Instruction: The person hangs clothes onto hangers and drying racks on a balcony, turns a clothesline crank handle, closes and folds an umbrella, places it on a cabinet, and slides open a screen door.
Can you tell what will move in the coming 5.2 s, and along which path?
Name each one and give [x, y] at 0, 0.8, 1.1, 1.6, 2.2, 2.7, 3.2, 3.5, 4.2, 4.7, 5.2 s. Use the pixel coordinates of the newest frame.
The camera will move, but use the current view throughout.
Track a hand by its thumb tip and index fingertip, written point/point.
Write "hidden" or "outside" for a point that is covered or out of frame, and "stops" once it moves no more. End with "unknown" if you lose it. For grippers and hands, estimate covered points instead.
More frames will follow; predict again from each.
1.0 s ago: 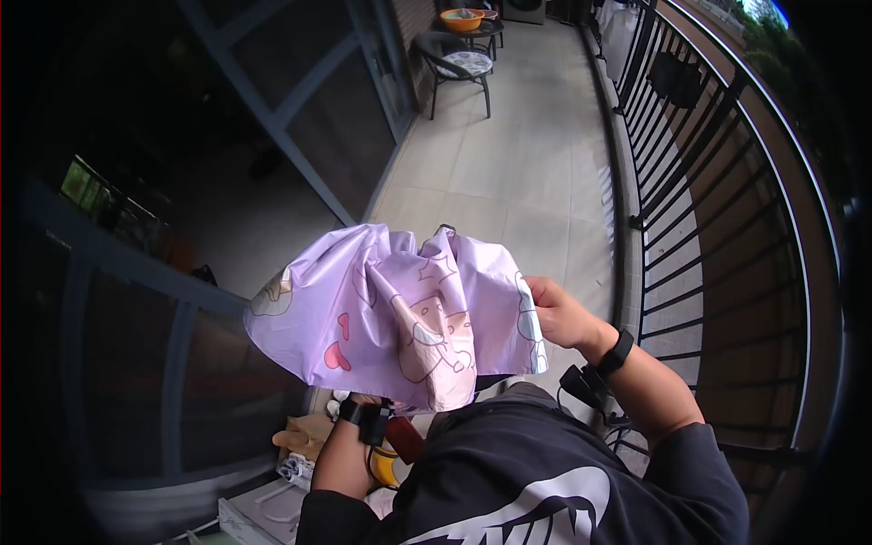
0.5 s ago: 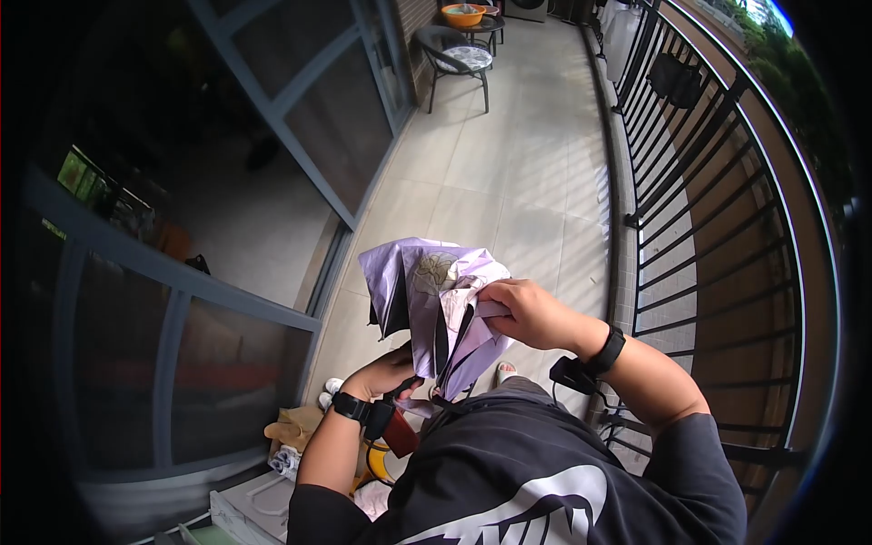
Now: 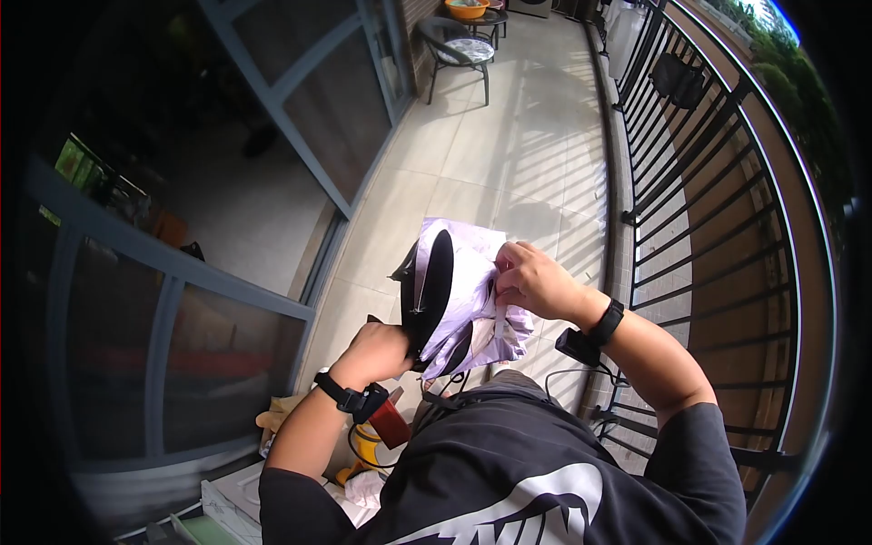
purple folding umbrella: [461, 300] [467, 299] [440, 306] [428, 315] [429, 288] [389, 300] [394, 308] [389, 291] [373, 302] [353, 317] [289, 359]
left hand: [406, 358]/[398, 349] [395, 285]/[381, 243] [428, 284]/[420, 272] [406, 292]/[404, 275] [440, 314]/[422, 257] [380, 286]/[374, 266] [390, 312]/[399, 270] [410, 300]/[413, 286] [409, 311]/[402, 292] [389, 324]/[384, 298] [326, 334]/[334, 314]
right hand: [503, 301]/[504, 293] [483, 303]/[487, 305] [450, 326]/[455, 322] [473, 288]/[475, 287] [457, 273]/[464, 273] [437, 328]/[441, 323] [432, 300]/[434, 303] [428, 321]/[432, 307] [424, 331]/[429, 325] [405, 325]/[398, 310] [347, 356]/[341, 347]

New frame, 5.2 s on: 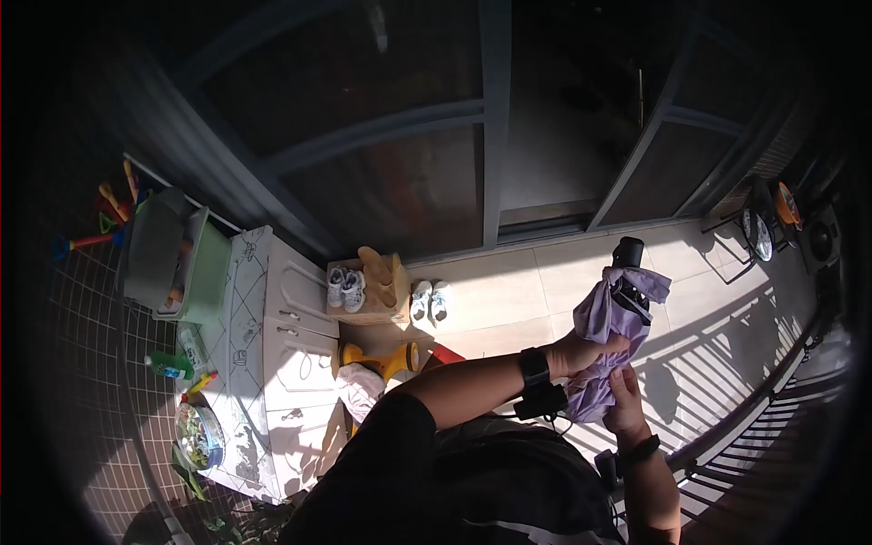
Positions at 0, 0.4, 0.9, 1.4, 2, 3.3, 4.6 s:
purple folding umbrella: [610, 334] [565, 341] [400, 409] [243, 417] [207, 404] [216, 393] hidden
left hand: [626, 343]/[628, 332] [590, 330]/[588, 311] [450, 406]/[442, 393] [276, 425]/[269, 427] [229, 409]/[224, 423] [321, 393]/[324, 393] [549, 167]/[546, 166]
right hand: [616, 371]/[603, 353] [574, 393]/[566, 379] [516, 425]/[509, 393] [555, 380]/[559, 372] [541, 379]/[546, 370] [557, 412]/[565, 405] [659, 191]/[665, 197]

